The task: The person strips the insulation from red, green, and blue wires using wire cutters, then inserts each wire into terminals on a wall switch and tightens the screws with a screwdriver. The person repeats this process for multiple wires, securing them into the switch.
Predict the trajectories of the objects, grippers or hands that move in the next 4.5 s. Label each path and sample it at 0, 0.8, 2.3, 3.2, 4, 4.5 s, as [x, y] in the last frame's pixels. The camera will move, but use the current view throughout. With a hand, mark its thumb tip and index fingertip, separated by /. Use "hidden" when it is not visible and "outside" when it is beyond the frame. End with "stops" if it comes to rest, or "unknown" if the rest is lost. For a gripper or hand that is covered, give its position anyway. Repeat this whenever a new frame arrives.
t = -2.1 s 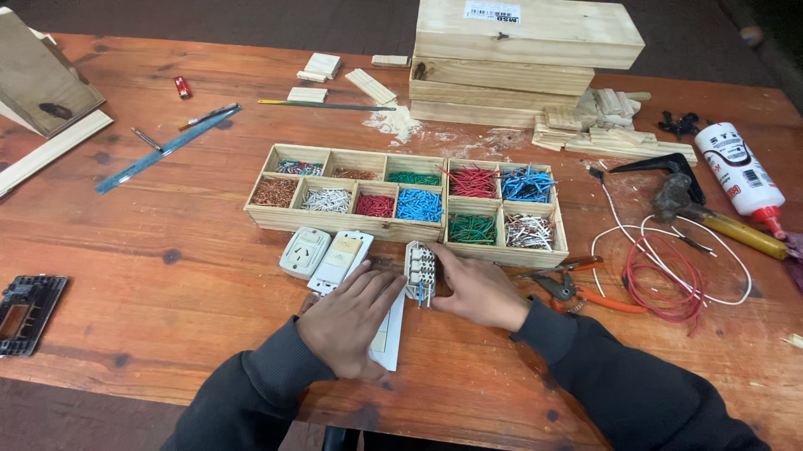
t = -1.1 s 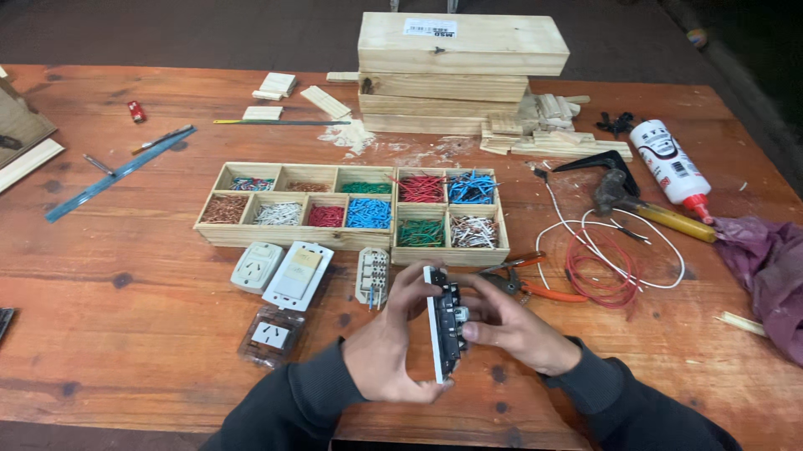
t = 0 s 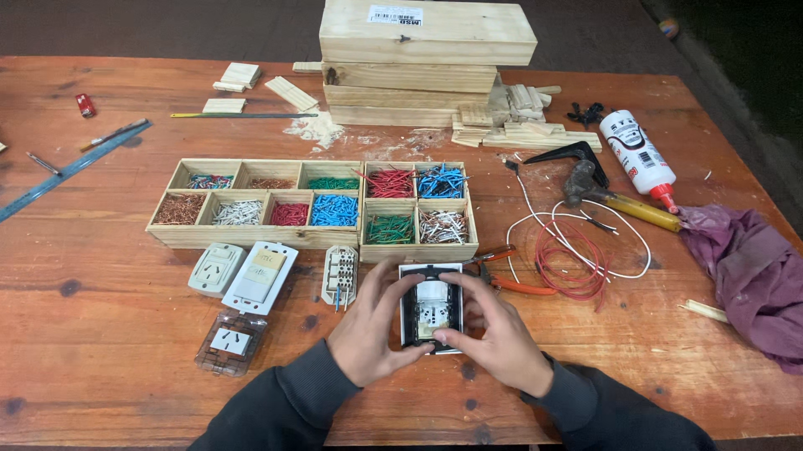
white wall switch with black frame: [432, 309] [426, 328] stops
coil of red wire: [571, 259] [571, 259] [516, 254] [506, 253] [553, 263] [559, 283]
left hand: [432, 346]/[418, 276] [429, 362]/[417, 290] [446, 318]/[446, 295] [454, 290]/[448, 285] [426, 294]/[420, 289] [436, 288]/[426, 290]
right hand: [435, 336]/[442, 278] [441, 341]/[438, 306] [553, 315]/[535, 292] [474, 295]/[462, 275] [502, 293]/[491, 279] [478, 340]/[509, 335]

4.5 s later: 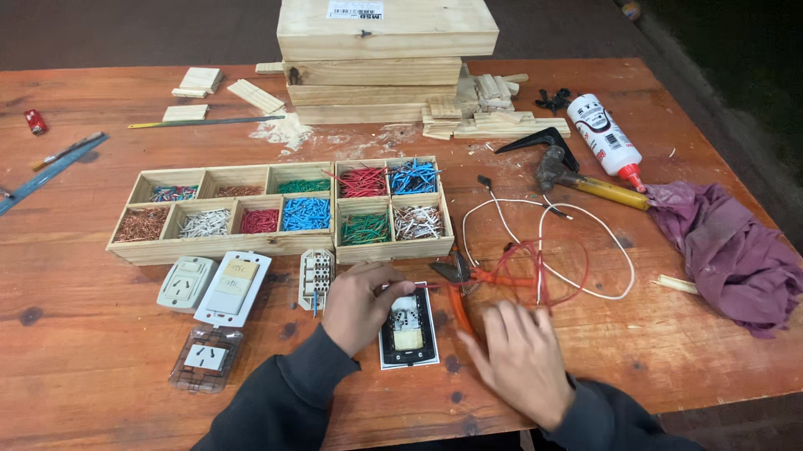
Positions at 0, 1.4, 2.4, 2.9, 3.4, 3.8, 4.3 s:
orange-handled wire cutters: [460, 288] [466, 320] [452, 318] [480, 289] [500, 230] [494, 269] [543, 212]
coil of red wire: [533, 269] [484, 230] [484, 233] [495, 239] [483, 220] [524, 219] [520, 209]
long white cable: [550, 241] [550, 241] [550, 241] [550, 241] [550, 241] [550, 241] [555, 224]
left hand: [412, 285]/[403, 287] [403, 272]/[408, 273] [397, 291]/[414, 287] [396, 265]/[414, 280] [391, 270]/[411, 280] [397, 276]/[415, 282] [396, 277]/[412, 285]
right hand: [457, 333]/[488, 325] [451, 348]/[437, 339] [440, 342]/[455, 348] [473, 322]/[457, 305] [480, 254]/[485, 234] [486, 303]/[498, 269] [522, 235]/[519, 224]

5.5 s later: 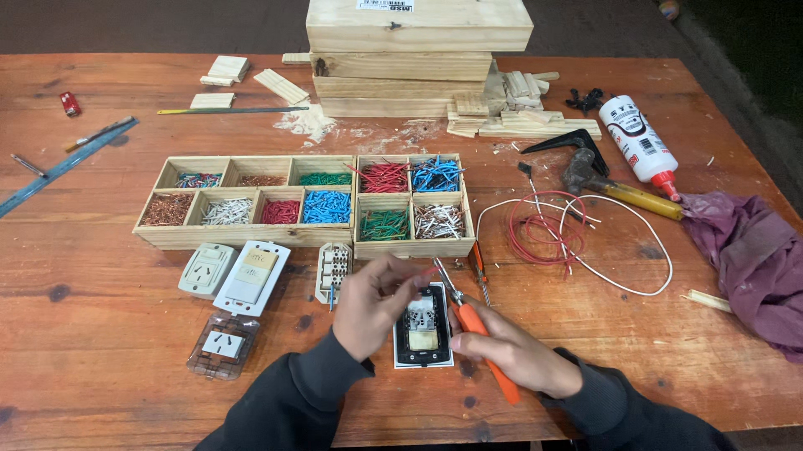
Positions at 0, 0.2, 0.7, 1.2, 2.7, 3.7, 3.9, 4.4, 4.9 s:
orange-handled wire cutters: [467, 316] [466, 313] [456, 318] [455, 318] [457, 329] [463, 337] [460, 333] [459, 337] [546, 288]
short piece of red wire: [427, 272] [431, 278] [428, 284] hidden hidden [425, 289] [427, 284] [425, 289] [420, 296]
left hand: [415, 283]/[416, 281] [419, 288]/[426, 280] [416, 281]/[423, 278] [417, 283]/[425, 280] [422, 294]/[425, 296] [435, 304]/[436, 330] [431, 302]/[423, 310] [423, 301]/[418, 328] [417, 299]/[407, 331]
right hand: [452, 343]/[459, 339] [450, 340]/[455, 336] [439, 342]/[433, 321] [441, 347]/[427, 315] [443, 351]/[445, 329] [455, 364]/[440, 337] [448, 356]/[440, 321] [453, 359]/[451, 345] [525, 316]/[521, 279]

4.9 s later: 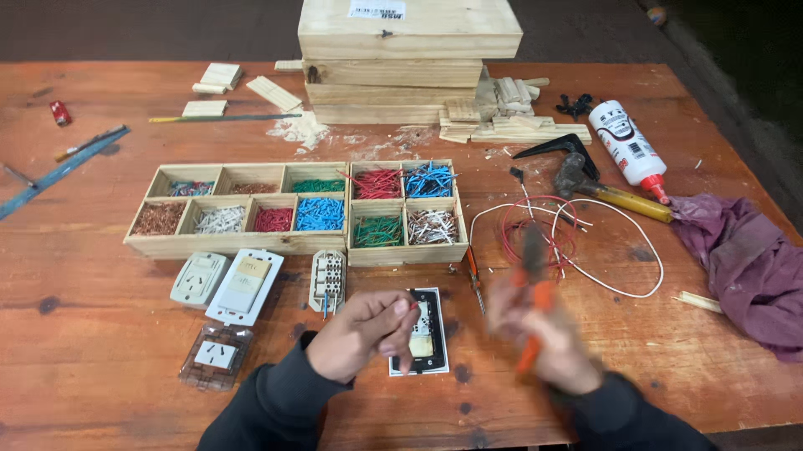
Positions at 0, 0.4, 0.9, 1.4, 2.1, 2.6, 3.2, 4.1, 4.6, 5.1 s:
orange-handled wire cutters: [537, 291] [477, 324] [457, 331] [461, 322] [451, 327] [452, 328] [452, 344] [448, 333] [456, 342] [449, 336]
short piece of red wire: [412, 302] [412, 283] [417, 269] [426, 288] [427, 292] [421, 297] stops
left hand: [409, 305]/[399, 338] [407, 287]/[412, 293] [404, 280]/[401, 279] [419, 292]/[423, 288] [429, 296]/[425, 294] [426, 296]/[422, 293] [417, 311]/[419, 337] [421, 292]/[417, 299] [424, 304]/[422, 337] [416, 302]/[420, 299]
right hand: [517, 319]/[512, 282] [470, 361]/[455, 331] [448, 368]/[457, 359] [446, 351]/[432, 325] [442, 360]/[426, 317] [442, 359]/[436, 339] [445, 370]/[435, 337] [435, 358]/[439, 346] [447, 368]/[449, 355] [437, 359]/[438, 346]

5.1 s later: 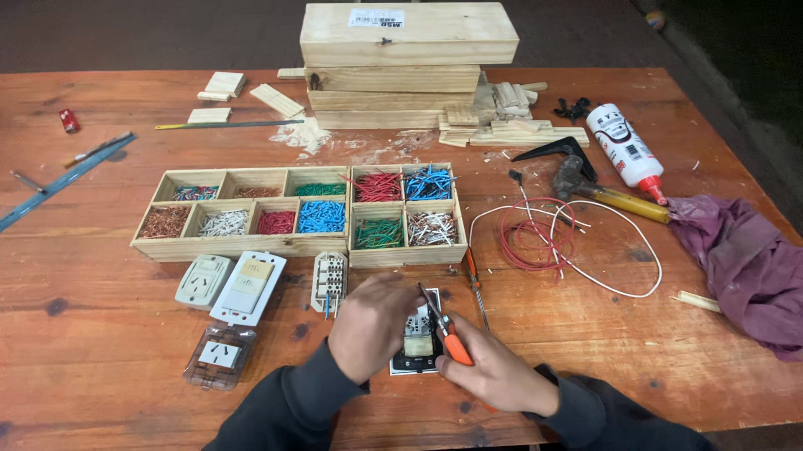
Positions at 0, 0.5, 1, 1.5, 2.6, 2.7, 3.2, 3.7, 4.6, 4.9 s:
orange-handled wire cutters: [449, 336] [453, 338] [452, 343] [451, 337] [453, 330] [454, 329] [482, 312] [501, 330] [528, 298] [528, 298]
short piece of red wire: [418, 297] [417, 298] [415, 298] hidden hidden hidden [415, 280] [408, 283] [421, 293] [422, 298]
left hand: [417, 302]/[421, 299] [425, 303]/[422, 309] [420, 304]/[423, 328] [421, 305]/[421, 298] [425, 298]/[424, 295] [423, 298]/[426, 293] [410, 285]/[418, 297] [407, 287]/[414, 289] [417, 303]/[421, 311] [417, 306]/[418, 308]
right hand: [438, 359]/[439, 346] [440, 359]/[432, 321] [440, 368]/[447, 357] [440, 364]/[444, 352] [442, 360]/[434, 334] [442, 360]/[452, 356] [463, 340]/[462, 335] [494, 352]/[497, 297] [430, 312]/[426, 286] [431, 305]/[430, 300]

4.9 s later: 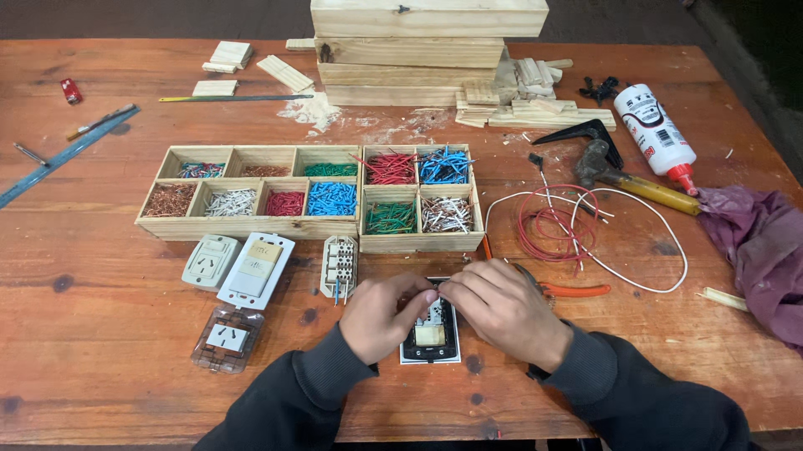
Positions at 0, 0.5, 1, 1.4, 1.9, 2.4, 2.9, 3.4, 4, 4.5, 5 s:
orange-handled wire cutters: [547, 291] [547, 291] [547, 291] [547, 291] [547, 291] [547, 291] [541, 314] [537, 289] [542, 279] [528, 290] [529, 305]
short piece of red wire: [435, 288] [440, 293] [443, 295] [432, 282] [439, 286] [442, 289] hidden hidden hidden [461, 304] [458, 300]
left hand: [430, 295]/[430, 297] [434, 294]/[427, 296] [433, 294]/[425, 298] [431, 293]/[422, 298] [431, 293]/[426, 298] [432, 294]/[428, 294] [463, 320]/[462, 319] [461, 327]/[464, 321] [466, 320]/[457, 324] [459, 309]/[457, 310] [456, 305]/[457, 310]
right hand: [445, 295]/[444, 290] [449, 294]/[455, 297] [452, 291]/[456, 299] [450, 299]/[437, 279] [447, 295]/[445, 288] [471, 285]/[471, 271] [525, 332]/[552, 306] [516, 301]/[506, 287] [527, 289]/[517, 281] [518, 283]/[552, 288] [472, 309]/[465, 292]

